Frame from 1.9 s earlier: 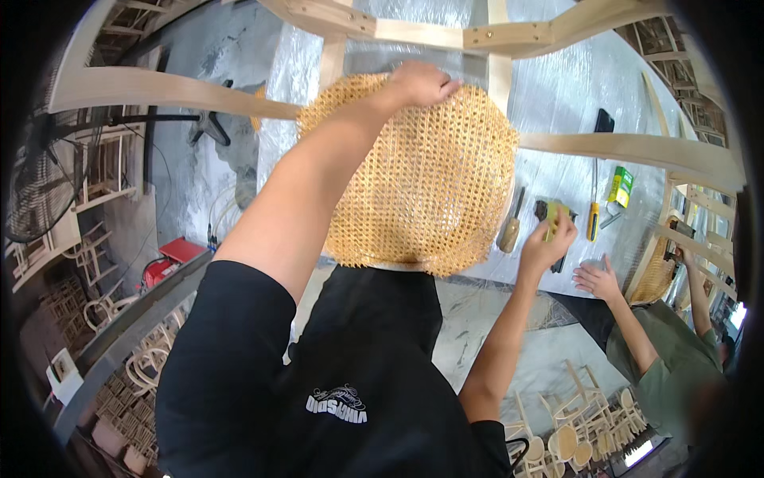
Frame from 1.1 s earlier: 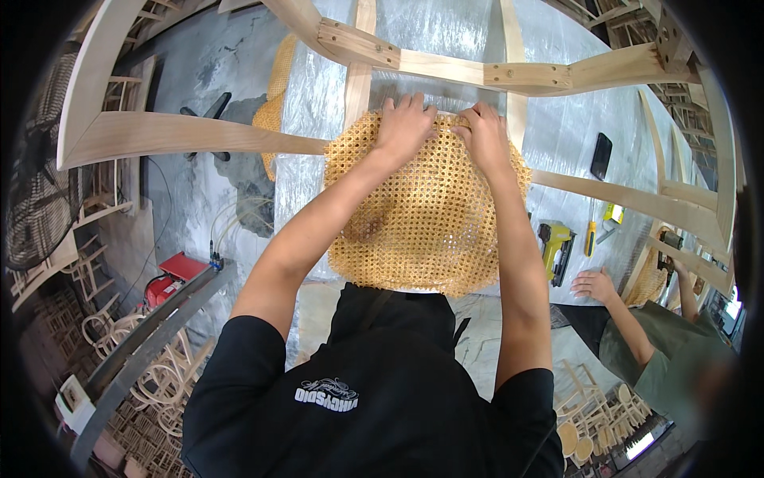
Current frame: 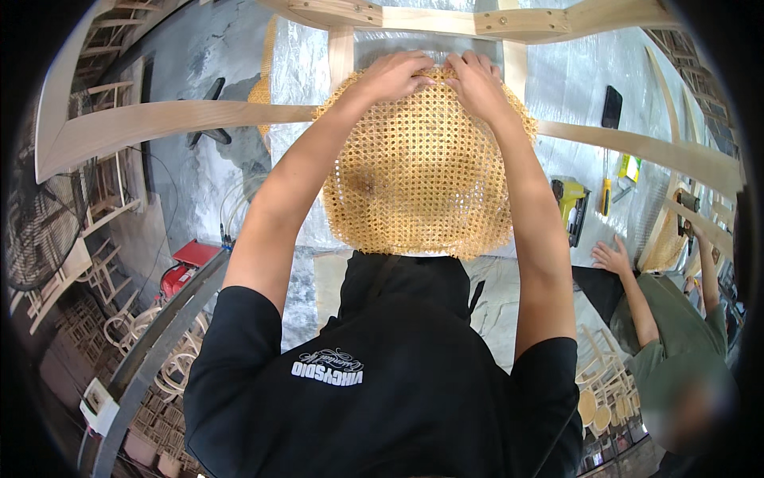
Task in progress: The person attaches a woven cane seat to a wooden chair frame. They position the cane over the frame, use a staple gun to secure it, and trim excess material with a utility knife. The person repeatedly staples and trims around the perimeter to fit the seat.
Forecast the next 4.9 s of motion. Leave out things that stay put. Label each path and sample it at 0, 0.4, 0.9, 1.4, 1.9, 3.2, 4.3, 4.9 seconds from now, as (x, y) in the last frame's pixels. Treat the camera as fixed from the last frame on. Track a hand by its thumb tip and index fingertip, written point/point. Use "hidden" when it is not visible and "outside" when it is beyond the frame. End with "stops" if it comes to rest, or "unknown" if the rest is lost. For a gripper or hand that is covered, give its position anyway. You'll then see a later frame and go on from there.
wooden-handled flat chisel: (532, 206) (532, 206) (532, 206) (532, 206) (532, 206) (452, 112) (457, 75) (475, 91)
left hand: (438, 85)/(431, 68) (437, 79)/(437, 66) (429, 75)/(426, 71) (430, 74)/(429, 69) (426, 72)/(418, 70) (439, 77)/(443, 68) (445, 73)/(447, 72) (424, 84)/(438, 66)
right hand: (447, 79)/(448, 64) (438, 73)/(445, 61) (434, 70)/(444, 69) (436, 68)/(447, 69) (520, 151)/(527, 141) (445, 136)/(462, 115) (455, 81)/(467, 80) (471, 102)/(480, 94)

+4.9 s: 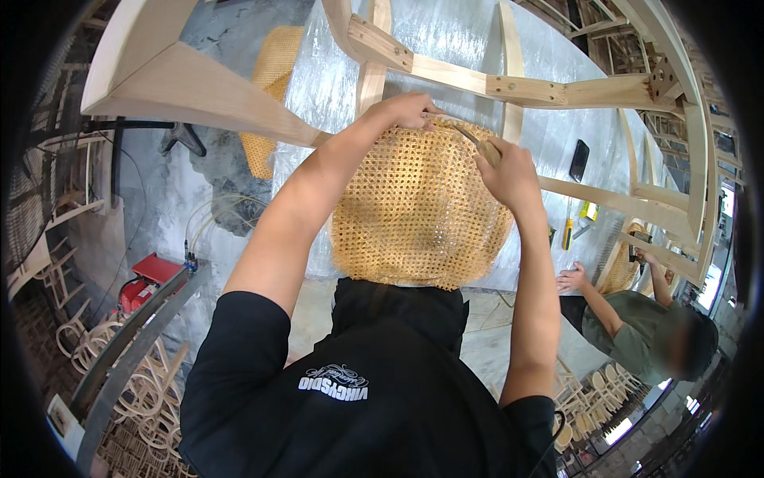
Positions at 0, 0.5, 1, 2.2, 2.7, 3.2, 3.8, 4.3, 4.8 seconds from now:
wooden-handled flat chisel: (481, 146) (466, 167) (455, 159) (443, 155) (446, 151) (441, 137) (450, 143) (441, 142) (435, 139)
left hand: (432, 131)/(446, 116) (435, 133)/(449, 121) (434, 132)/(448, 122) (415, 129)/(425, 119) (418, 134)/(436, 125) (423, 134)/(440, 121) (416, 122)/(418, 115) (418, 123)/(423, 116) (410, 130)/(431, 124)
right hand: (481, 157)/(488, 150) (468, 185)/(477, 164) (456, 178)/(465, 158) (449, 179)/(456, 159) (453, 174)/(457, 156) (445, 151)/(442, 150) (459, 158)/(459, 154) (445, 159)/(451, 149) (447, 153)/(444, 153)

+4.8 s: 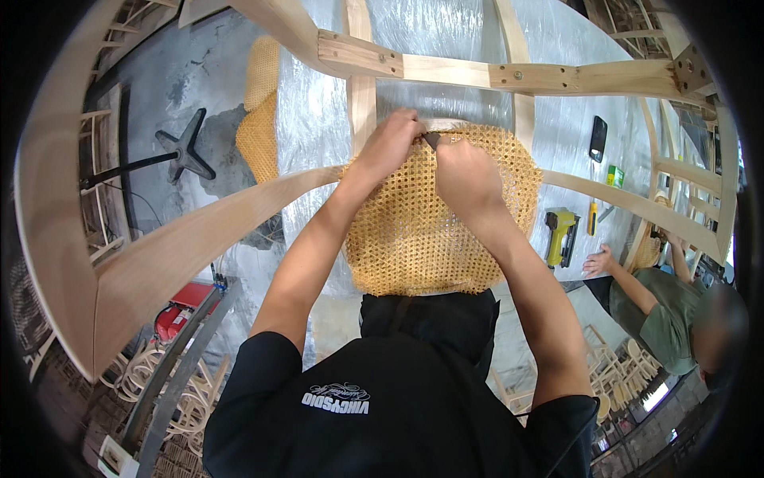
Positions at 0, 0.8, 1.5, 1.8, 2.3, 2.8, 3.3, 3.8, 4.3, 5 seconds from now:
wooden-handled flat chisel: (436, 143) (513, 240) (475, 164) (471, 165) (470, 159) (467, 151) (473, 141) (474, 138) (463, 126) (545, 253)
left hand: (407, 137)/(429, 125) (402, 125)/(415, 122) (406, 127)/(422, 117) (404, 126)/(424, 119) (423, 133)/(433, 113) (451, 139)/(448, 119) (451, 140)/(446, 122) (456, 139)/(469, 129) (451, 124)/(472, 114) (400, 237)/(413, 218)
right hand: (450, 160)/(447, 159) (507, 253)/(521, 238) (472, 189)/(483, 164) (467, 191)/(477, 167) (467, 188)/(477, 162) (463, 176)/(471, 166) (478, 151)/(475, 152) (482, 147)/(486, 141) (478, 129)/(484, 125) (537, 248)/(550, 241)

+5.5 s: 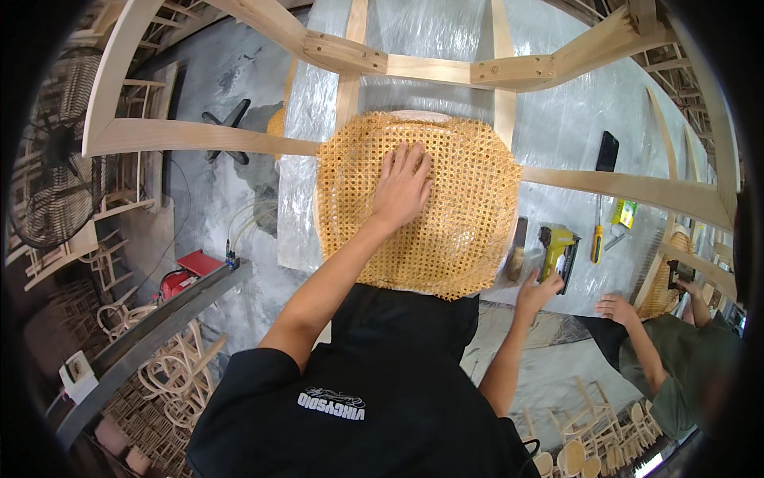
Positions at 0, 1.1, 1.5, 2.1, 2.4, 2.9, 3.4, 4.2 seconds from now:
green and black staple gun: (557, 253) (513, 329) (490, 334) (478, 325) (475, 308) (472, 225) (444, 156) (432, 149)
left hand: (430, 180)/(428, 154) (404, 286)/(425, 264) (407, 280)/(427, 262) (410, 279)/(437, 249) (422, 273)/(441, 238) (432, 166)/(430, 133) (359, 201)/(359, 185) (345, 184)/(338, 182)
right hand: (534, 267)/(555, 262) (515, 317)/(523, 312) (493, 319)/(500, 312) (482, 310)/(487, 307) (478, 296)/(483, 292) (477, 227)/(480, 220) (453, 153)/(458, 150) (445, 143)/(448, 142)

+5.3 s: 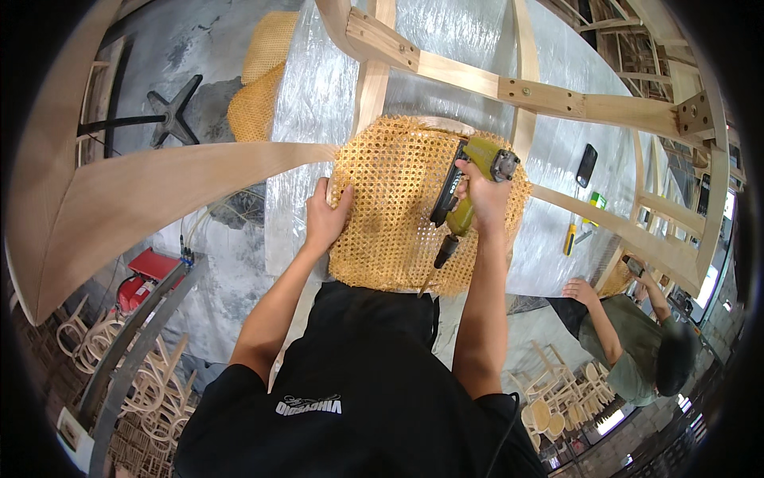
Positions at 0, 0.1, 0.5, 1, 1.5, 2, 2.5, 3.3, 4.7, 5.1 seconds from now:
green and black staple gun: (474, 177) (469, 175) (467, 170) (478, 175) (460, 167) (467, 167) (452, 165) (449, 163) (508, 281) (476, 324)
left hand: (351, 186)/(340, 186) (350, 186)/(339, 185) (351, 188)/(340, 187) (350, 186)/(340, 186) (353, 187)/(341, 186) (352, 186)/(340, 187) (352, 188)/(341, 186) (351, 187)/(341, 186) (346, 178)/(336, 179) (339, 178)/(317, 168)
right hand: (461, 160)/(465, 158) (457, 158)/(460, 155) (453, 155)/(456, 152) (464, 159)/(467, 157) (445, 153)/(448, 151) (451, 152)/(455, 148) (439, 151)/(443, 150) (434, 151)/(436, 150) (492, 285)/(506, 268) (466, 326)/(480, 320)

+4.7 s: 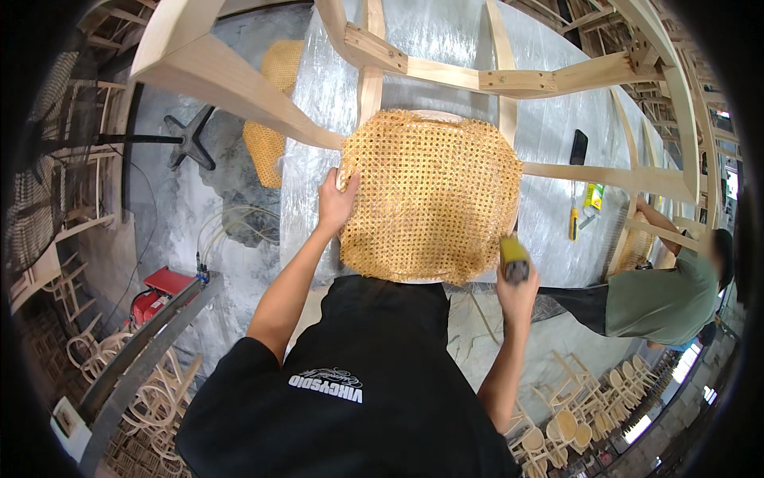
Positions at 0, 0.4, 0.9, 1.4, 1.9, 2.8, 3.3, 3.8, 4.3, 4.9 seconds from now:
green and black staple gun: (514, 259) (491, 318) (541, 243) stops
left hand: (355, 173)/(347, 176) (349, 172)/(329, 165) (488, 228)/(489, 199) (497, 237)/(488, 210) (497, 242)/(494, 219) (490, 238)/(499, 205) (494, 237)/(499, 206) (499, 240)/(496, 206) stops
right hand: (500, 264)/(511, 246) (481, 320)/(495, 313) (536, 247)/(553, 223) (513, 225)/(516, 210) (499, 202)/(509, 203) (499, 203)/(509, 210) (497, 202)/(511, 205) (495, 201)/(506, 204) (495, 200)/(506, 202) (498, 237)/(510, 236)

